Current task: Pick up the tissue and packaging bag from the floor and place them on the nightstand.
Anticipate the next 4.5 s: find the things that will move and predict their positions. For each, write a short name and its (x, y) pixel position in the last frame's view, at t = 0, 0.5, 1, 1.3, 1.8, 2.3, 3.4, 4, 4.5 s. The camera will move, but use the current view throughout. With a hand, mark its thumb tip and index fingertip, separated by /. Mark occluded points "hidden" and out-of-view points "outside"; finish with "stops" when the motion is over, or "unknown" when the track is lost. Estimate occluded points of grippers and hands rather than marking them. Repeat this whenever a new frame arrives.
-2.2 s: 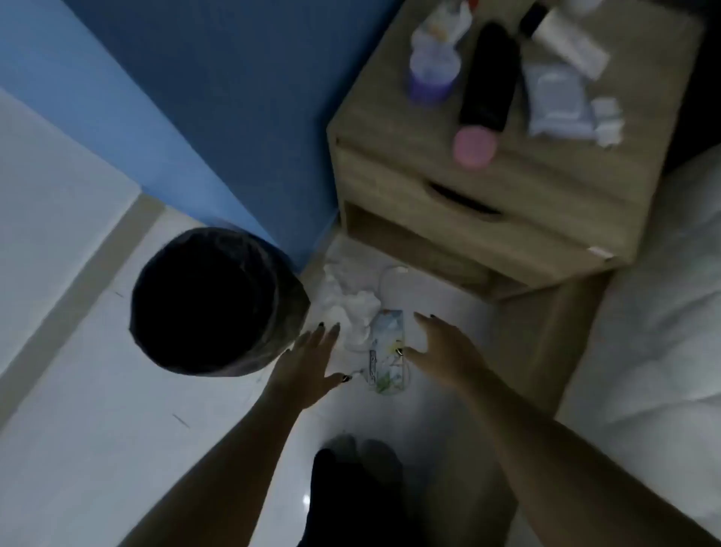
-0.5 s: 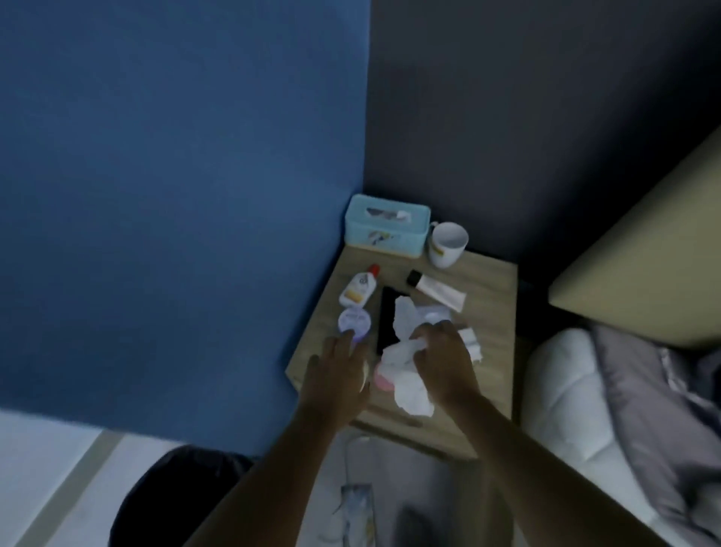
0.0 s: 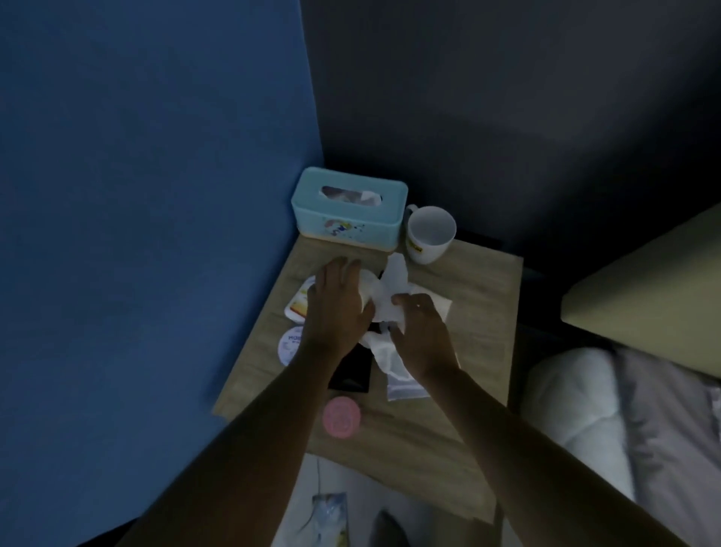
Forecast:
white paper cup: (367, 289) (341, 275) stops
scissors packaging bag: (331, 521) (331, 521) (331, 521) (331, 521) (331, 521) outside (503, 361) (454, 352) (455, 361)
white charging cable: (317, 487) (317, 487) (317, 487) (317, 487) (317, 487) outside (371, 253) (355, 318) (339, 335)
left hand: (371, 305)/(354, 264) (366, 325)/(326, 277) (272, 523)/(251, 467) outside/(266, 525) (300, 542)/(292, 513) outside (340, 18)/(369, 76) (362, 292)/(348, 299) (362, 361)/(322, 315)
right hand: (392, 322)/(393, 295) (377, 355)/(403, 305) (327, 510)/(345, 461) outside outside/(353, 515) outside (480, 349)/(507, 337) (451, 345)/(466, 331) (455, 363)/(470, 330)

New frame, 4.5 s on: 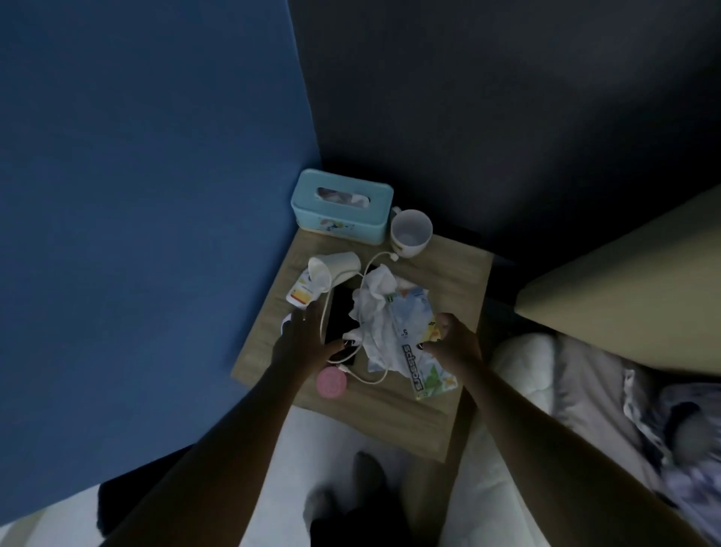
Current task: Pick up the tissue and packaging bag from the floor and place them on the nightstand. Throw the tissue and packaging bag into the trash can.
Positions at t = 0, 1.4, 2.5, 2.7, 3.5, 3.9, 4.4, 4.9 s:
crumpled white tissue: (375, 316) (375, 316) (372, 321) (369, 322) (357, 314) (328, 343) (222, 477) (163, 522)
white paper cup: (333, 270) (333, 270) (338, 264) (336, 260) (311, 254) (269, 307) (162, 513) outside
scissors packaging bag: (420, 343) (423, 364) stops
white charging cable: (327, 321) (352, 371) stops
left hand: (344, 343)/(314, 305) (316, 401)/(316, 394) (326, 282)/(311, 271) (325, 268)/(315, 276) (303, 268)/(301, 280) (256, 329)/(261, 348) outside outside
right hand: (420, 346)/(436, 318) (386, 367)/(390, 378) (378, 334)/(374, 311) (378, 320)/(373, 310) (372, 300)/(366, 275) (336, 340)/(327, 332) (218, 496)/(210, 490) (148, 536)/(145, 536)

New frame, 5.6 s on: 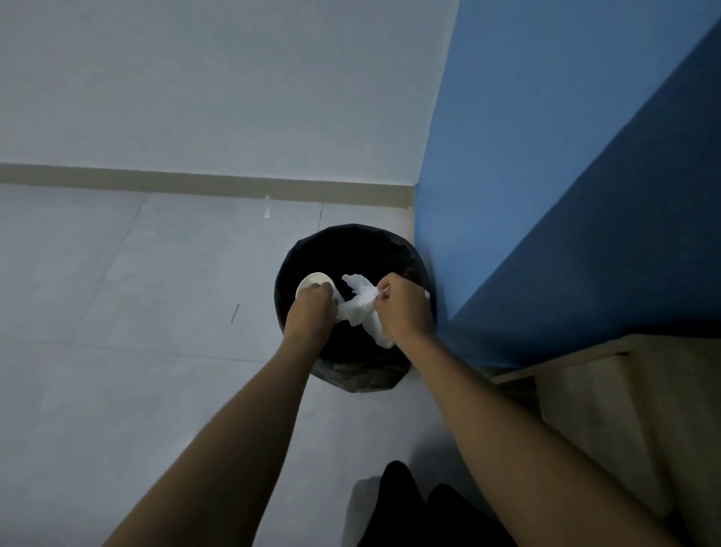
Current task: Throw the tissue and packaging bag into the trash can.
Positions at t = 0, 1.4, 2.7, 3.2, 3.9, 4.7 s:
crumpled white tissue: (364, 307) (344, 313) (344, 313) (344, 313) (344, 313) hidden
scissors packaging bag: hidden outside outside (408, 393) (356, 331) (366, 350)
left hand: (328, 297)/(324, 305) outside (528, 361)/(512, 339) (281, 294)/(277, 280) (298, 285)/(277, 263) (356, 410)/(323, 352)
right hand: (386, 292)/(380, 291) outside outside (365, 353)/(393, 323) (337, 299)/(360, 297) (491, 523)/(509, 494)

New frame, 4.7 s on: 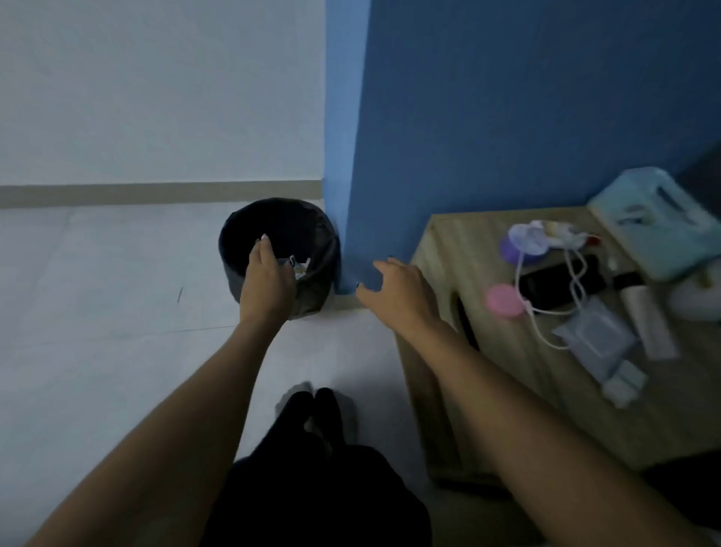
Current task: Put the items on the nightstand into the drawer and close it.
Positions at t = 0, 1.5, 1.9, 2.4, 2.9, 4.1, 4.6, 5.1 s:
wooden nightstand drawer: (451, 338) (447, 358) (437, 363) (427, 376) (430, 366) stops
small round pink jar: (506, 300) (506, 300) (506, 300) (506, 300) (506, 300) (396, 287) (388, 286) (381, 286)
left hand: (287, 261)/(263, 236) (458, 316)/(433, 272) (412, 319)/(403, 267) (382, 326)/(371, 270) (394, 292)/(362, 250) (365, 257)/(348, 243) stops
right hand: (359, 284)/(373, 283) (545, 379)/(538, 351) (546, 381)/(541, 351) (546, 379)/(538, 354) (520, 344)/(531, 324) (389, 296)/(405, 262) unknown

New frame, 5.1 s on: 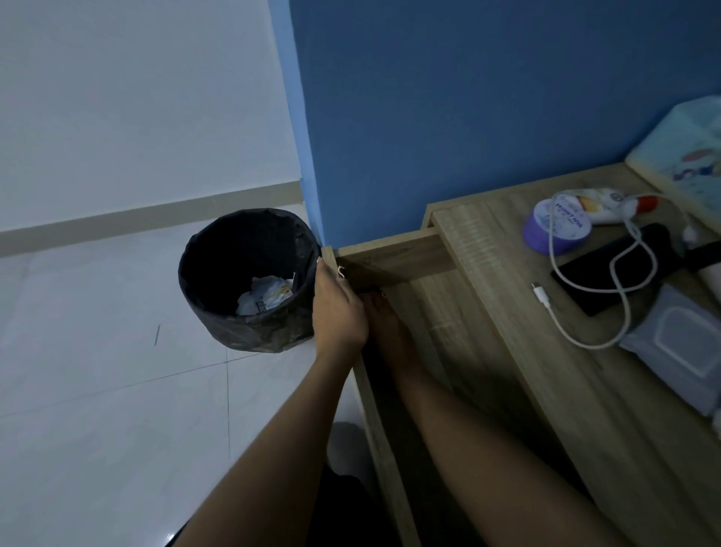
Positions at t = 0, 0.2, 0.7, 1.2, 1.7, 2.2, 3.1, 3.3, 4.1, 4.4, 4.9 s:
pale wet wipes pack: (679, 347) (679, 347) (679, 347) (679, 331) outside (409, 349) (379, 351) (392, 367) stops
purple jar with white label: (557, 224) (557, 224) (557, 224) (557, 224) (557, 224) (557, 224) (557, 224) (557, 224) (557, 219) (561, 217) (402, 262)
right hand: (343, 308)/(357, 291) (370, 303)/(373, 282) (568, 282)/(564, 249) (644, 330)/outside (681, 326)/outside (393, 391)/(415, 325) (377, 374)/(385, 333) (436, 286)/(429, 257) (542, 231)/(544, 210) (539, 236)/(570, 198) (389, 283)/(410, 239)

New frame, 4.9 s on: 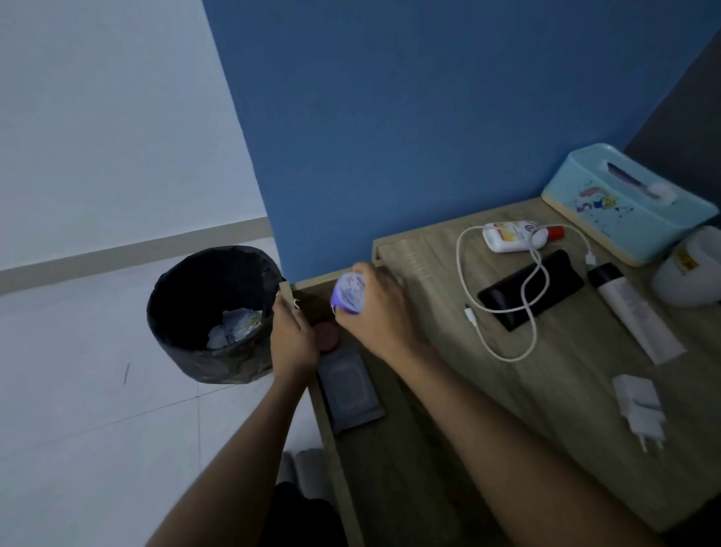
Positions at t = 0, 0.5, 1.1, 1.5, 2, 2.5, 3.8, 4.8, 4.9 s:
purple jar with white label: (350, 293) (360, 319) stops
black glasses pouch: (530, 290) (530, 290) (530, 290) (530, 290) (524, 291) (523, 298) (614, 277) (395, 367) (390, 364)
right hand: (336, 313)/(354, 274) (363, 329)/(364, 313) (356, 303)/(357, 293) (545, 248)/(528, 230) (552, 296)/(540, 256) (540, 309)/(532, 262) (593, 283)/(602, 298) (385, 387)/(414, 361) (385, 386)/(411, 354)

